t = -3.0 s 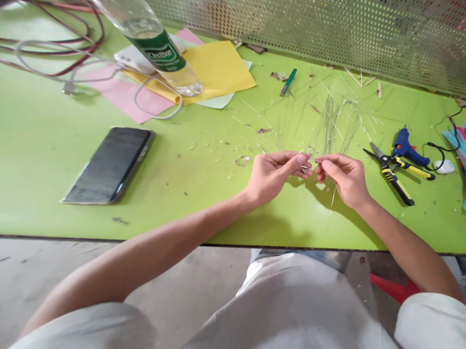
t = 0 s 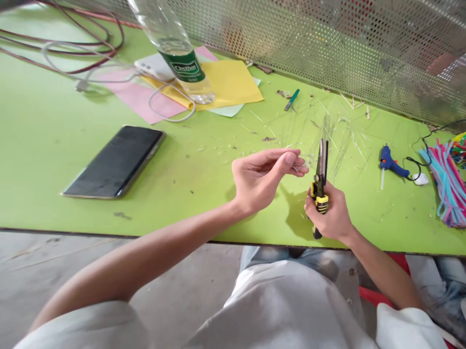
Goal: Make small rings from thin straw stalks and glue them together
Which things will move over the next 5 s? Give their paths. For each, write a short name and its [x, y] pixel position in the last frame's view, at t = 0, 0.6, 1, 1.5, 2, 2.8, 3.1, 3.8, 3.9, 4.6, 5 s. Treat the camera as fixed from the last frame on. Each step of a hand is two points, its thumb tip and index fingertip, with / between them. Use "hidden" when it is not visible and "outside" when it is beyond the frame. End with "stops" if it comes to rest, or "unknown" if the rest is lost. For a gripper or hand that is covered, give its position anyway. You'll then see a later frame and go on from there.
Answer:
thin straw stalk ring: [300, 162] [297, 158] [304, 164] [309, 170] [309, 172] [310, 173] [310, 172] [309, 174] [310, 174] [313, 182] [315, 182]
yellow and black pruning shears: [320, 191] [379, 179] [373, 189] [375, 184] stops
left hand: [302, 153]/[299, 154] [300, 147]/[300, 153] [307, 155]/[308, 160] [311, 161]/[312, 166] [311, 161]/[313, 167] [311, 161]/[312, 167] [311, 162]/[312, 167] [310, 164]/[311, 168] [310, 164]/[310, 169] [316, 173]/[313, 185] [316, 177]/[316, 187]
right hand: [303, 201]/[312, 199] [361, 179]/[374, 180] [354, 175]/[362, 168] [317, 167]/[314, 169] [318, 168]/[316, 171] [321, 170]/[316, 171] [321, 168]/[315, 170] [322, 171]/[316, 172] [322, 171]/[316, 172] [323, 182]/[320, 185] [323, 184]/[321, 174]

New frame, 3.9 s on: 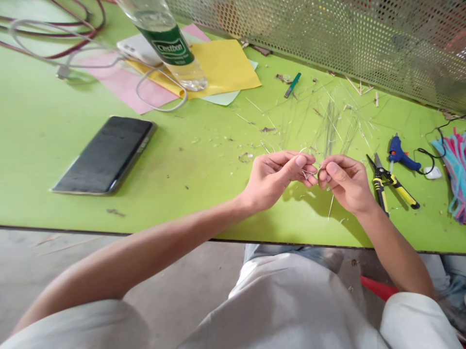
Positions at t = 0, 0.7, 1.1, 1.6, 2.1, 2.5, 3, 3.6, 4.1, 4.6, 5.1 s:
thin straw stalk ring: [312, 169] [316, 179] [318, 179] [312, 167] [312, 165] [312, 167] [312, 170] stops
left hand: [312, 157]/[313, 163] [319, 168]/[315, 181] [318, 173]/[318, 184] [313, 160]/[315, 166] [311, 164]/[318, 164] [313, 166]/[317, 170] [314, 167]/[319, 171] [313, 166]/[319, 167] stops
right hand: [326, 166]/[319, 166] [327, 178]/[324, 181] [327, 180]/[324, 169] [325, 167]/[319, 164] [320, 166]/[320, 162] [321, 167]/[320, 165] [321, 170]/[318, 168] [320, 166]/[317, 165] [320, 166]/[316, 166] stops

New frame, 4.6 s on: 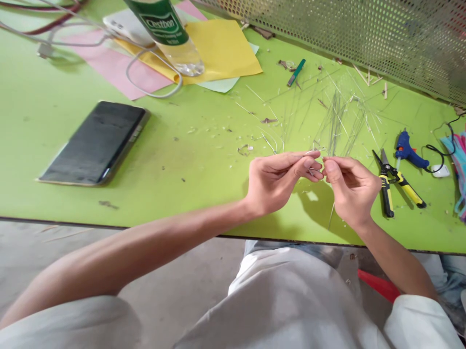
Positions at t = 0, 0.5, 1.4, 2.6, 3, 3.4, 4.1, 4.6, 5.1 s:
thin straw stalk ring: [317, 166] [317, 167] [316, 165] [317, 165] [321, 157] [320, 160] [324, 162] [319, 171] [319, 175]
left hand: [317, 159]/[324, 159] [317, 160]/[323, 158] [317, 160]/[323, 158] [320, 162]/[324, 163] [328, 161]/[316, 157] [324, 158]/[314, 162] [318, 157]/[316, 160] [316, 171]/[316, 168] [316, 181]/[312, 176]
right hand: [326, 163]/[322, 162] [326, 163]/[321, 165] [325, 163]/[321, 163] [327, 163]/[322, 167] [328, 159]/[326, 165] [327, 159]/[325, 161] [335, 158]/[332, 161] [332, 165]/[328, 165] [329, 168]/[326, 168]

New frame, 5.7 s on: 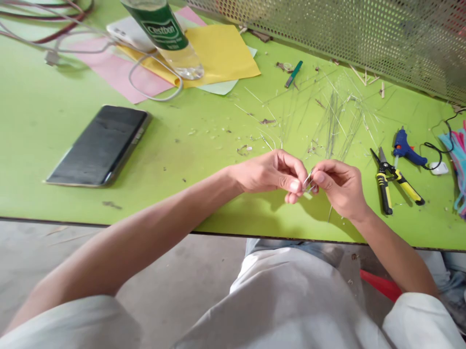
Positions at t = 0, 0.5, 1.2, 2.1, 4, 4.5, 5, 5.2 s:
thin straw stalk ring: [307, 183] [322, 164] [321, 166] [321, 161] [320, 160] [317, 154] [317, 157] [317, 159]
blue hot glue gun: [406, 148] [406, 148] [406, 148] [406, 148] hidden [407, 147] [361, 191] [360, 193]
left hand: [309, 191]/[300, 190] [322, 166]/[316, 156] [321, 168]/[318, 165] [322, 163]/[316, 160] [324, 162]/[314, 161] [320, 156]/[310, 157] [319, 156]/[308, 161] [319, 157]/[309, 163]
right hand: [311, 176]/[311, 177] [331, 158]/[330, 161] [329, 159]/[327, 164] [332, 155]/[328, 158] unknown

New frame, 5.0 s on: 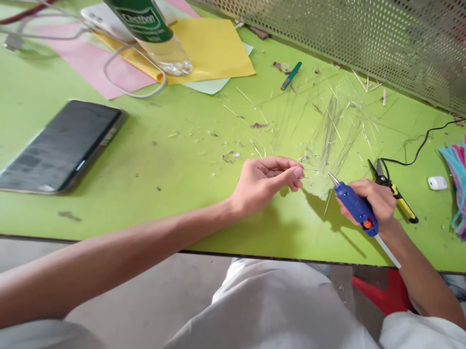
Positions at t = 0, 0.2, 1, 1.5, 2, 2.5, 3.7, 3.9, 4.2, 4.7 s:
thin straw stalk ring: [309, 172] [309, 174] [312, 179] [312, 180] [312, 178] [312, 179] [312, 181] [313, 181] [313, 181] [311, 177]
left hand: [310, 172]/[299, 174] [311, 173]/[301, 176] [312, 179]/[303, 179] [311, 178]/[304, 180] [304, 180]/[305, 185] [302, 183]/[304, 186] [303, 187]/[307, 190] [302, 187]/[308, 192] [303, 187]/[309, 191] [304, 181]/[306, 187]

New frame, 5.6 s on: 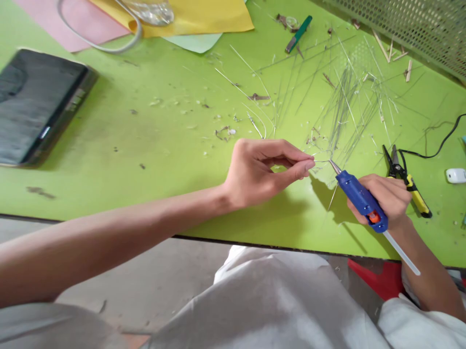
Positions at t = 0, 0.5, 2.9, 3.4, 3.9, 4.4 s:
thin straw stalk ring: [320, 163] [320, 163] [320, 187] [321, 187] [322, 166] [326, 180]
blue hot glue gun: [361, 200] [360, 201] [375, 218] [380, 217] [385, 216] [386, 219]
left hand: [313, 166]/[313, 168] [312, 166]/[316, 170] [308, 195]/[317, 196] [305, 192]/[312, 204] [319, 166]/[313, 165] [328, 178]/[315, 175]
right hand: [353, 196]/[357, 198] [351, 194]/[357, 199] [364, 198]/[374, 217] unknown

